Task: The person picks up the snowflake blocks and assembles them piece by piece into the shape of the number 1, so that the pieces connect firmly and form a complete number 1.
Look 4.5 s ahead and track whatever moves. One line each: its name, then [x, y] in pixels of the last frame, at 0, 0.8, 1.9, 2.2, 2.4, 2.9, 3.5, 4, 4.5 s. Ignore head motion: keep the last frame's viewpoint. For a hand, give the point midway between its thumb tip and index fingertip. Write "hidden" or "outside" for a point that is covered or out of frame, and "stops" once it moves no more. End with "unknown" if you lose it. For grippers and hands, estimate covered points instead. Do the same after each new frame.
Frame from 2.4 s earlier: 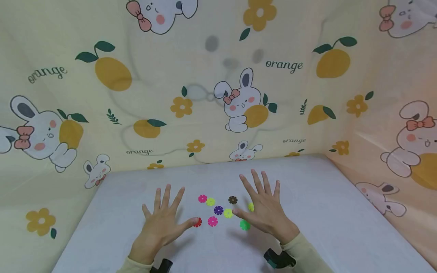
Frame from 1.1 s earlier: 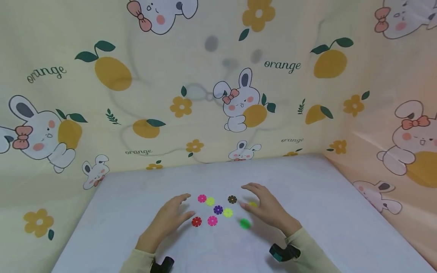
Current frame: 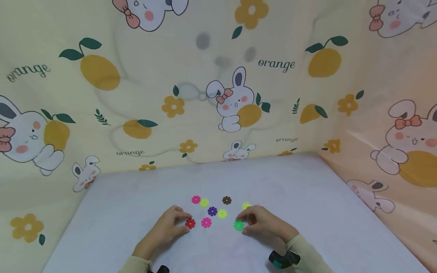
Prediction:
red snowflake block: [190, 224] [189, 224] [192, 225] [195, 213] [194, 202] [200, 200] [205, 205] [206, 210] [208, 211]
green snowflake block: [239, 225] [238, 224] [237, 217] [233, 205] [232, 196] [232, 189] [218, 204] [217, 208] [217, 211]
left hand: [195, 224] [194, 224] [196, 224] [200, 213] [199, 202] [206, 198] [209, 205] [212, 211] [215, 213]
right hand: [243, 225] [243, 223] [241, 212] [236, 201] [234, 192] [234, 188] [221, 203] [219, 207] [219, 210]

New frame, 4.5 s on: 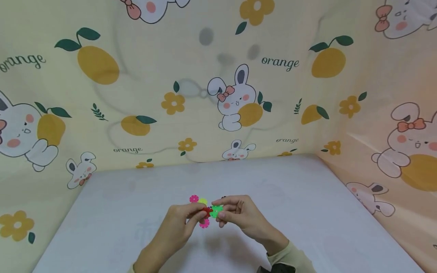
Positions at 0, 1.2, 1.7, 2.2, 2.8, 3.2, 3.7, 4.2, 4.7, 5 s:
red snowflake block: [207, 211] [197, 206] [187, 202] [186, 203] [181, 199] [182, 200] [190, 206] [191, 208] stops
green snowflake block: [216, 211] [206, 202] [197, 200] [196, 202] [191, 197] [193, 200] [201, 206] stops
yellow snowflake block: [244, 208] [244, 208] [244, 208] [246, 207] [244, 202] [231, 196] [214, 206] stops
left hand: [213, 214] [215, 202] [207, 198] [207, 200] [201, 196] [203, 199] [211, 204] stops
right hand: [218, 210] [219, 195] [239, 192] [248, 208] [249, 201] [233, 194] [217, 202] stops

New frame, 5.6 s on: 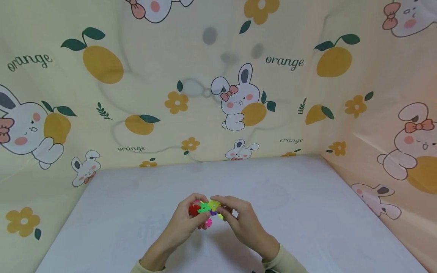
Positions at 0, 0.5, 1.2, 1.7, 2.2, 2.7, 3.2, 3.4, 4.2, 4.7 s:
green snowflake block: [204, 208] [204, 209] [205, 209] [208, 207] [206, 209] [202, 210] [194, 205] stops
yellow snowflake block: [214, 205] [214, 207] [213, 208] [217, 204] [214, 205] [211, 208] [204, 202] stops
yellow snowflake block: [221, 216] [221, 216] [221, 216] [221, 216] [221, 216] [221, 216] [221, 216] [222, 214] [226, 214] [223, 199]
right hand: [217, 204] [215, 205] [213, 208] [220, 202] [220, 204] [228, 195] [226, 211] [226, 214] [228, 208] [228, 196]

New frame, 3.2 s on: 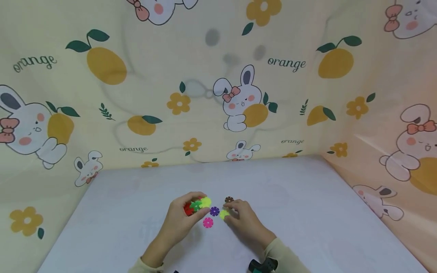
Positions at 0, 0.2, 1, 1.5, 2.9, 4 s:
yellow snowflake block: [224, 215] [224, 215] [228, 215] [226, 199] [220, 202] [219, 203]
right hand: [228, 211] [227, 215] [230, 209] [230, 197] [223, 202] [221, 204]

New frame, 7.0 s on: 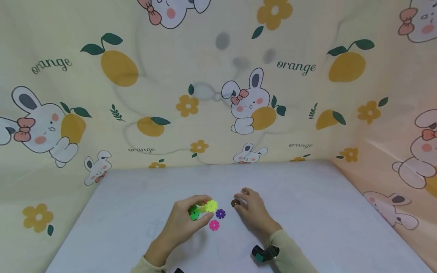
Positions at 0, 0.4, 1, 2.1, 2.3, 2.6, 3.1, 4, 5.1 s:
yellow snowflake block: [212, 206] [212, 207] [212, 208] [214, 209] [215, 209] [214, 209] [214, 208] [210, 206] [202, 206]
brown snowflake block: [236, 202] [237, 206] [230, 198] [223, 205] [223, 205] [222, 205] [222, 204] [218, 202] [209, 199]
right hand: [239, 201] [241, 204] [235, 196] [228, 204] [228, 205] [227, 204] [226, 203] [225, 200] [230, 198]

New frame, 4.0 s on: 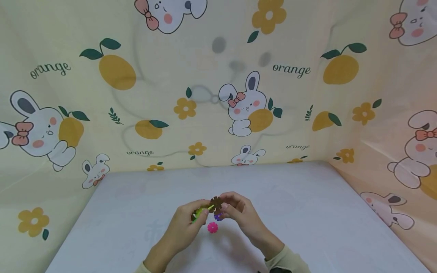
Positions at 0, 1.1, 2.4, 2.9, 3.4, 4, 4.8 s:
yellow snowflake block: [199, 213] [194, 213] [192, 213] [186, 211] [190, 213] [195, 217] [197, 219]
yellow snowflake block: [208, 208] [200, 207] [197, 206] [192, 204] [195, 206] [201, 210] [203, 213]
brown snowflake block: [216, 204] [207, 201] [205, 200] [200, 197] [203, 200] [209, 205] [212, 207]
pink snowflake block: [212, 227] [212, 227] [214, 230] [216, 230] [222, 207] [229, 196] [225, 201]
left hand: [215, 206] [215, 201] [213, 199] [209, 197] [212, 200] [217, 205] [221, 208]
right hand: [223, 202] [228, 200] [217, 230] [218, 230] [226, 206] [234, 194] [230, 199]

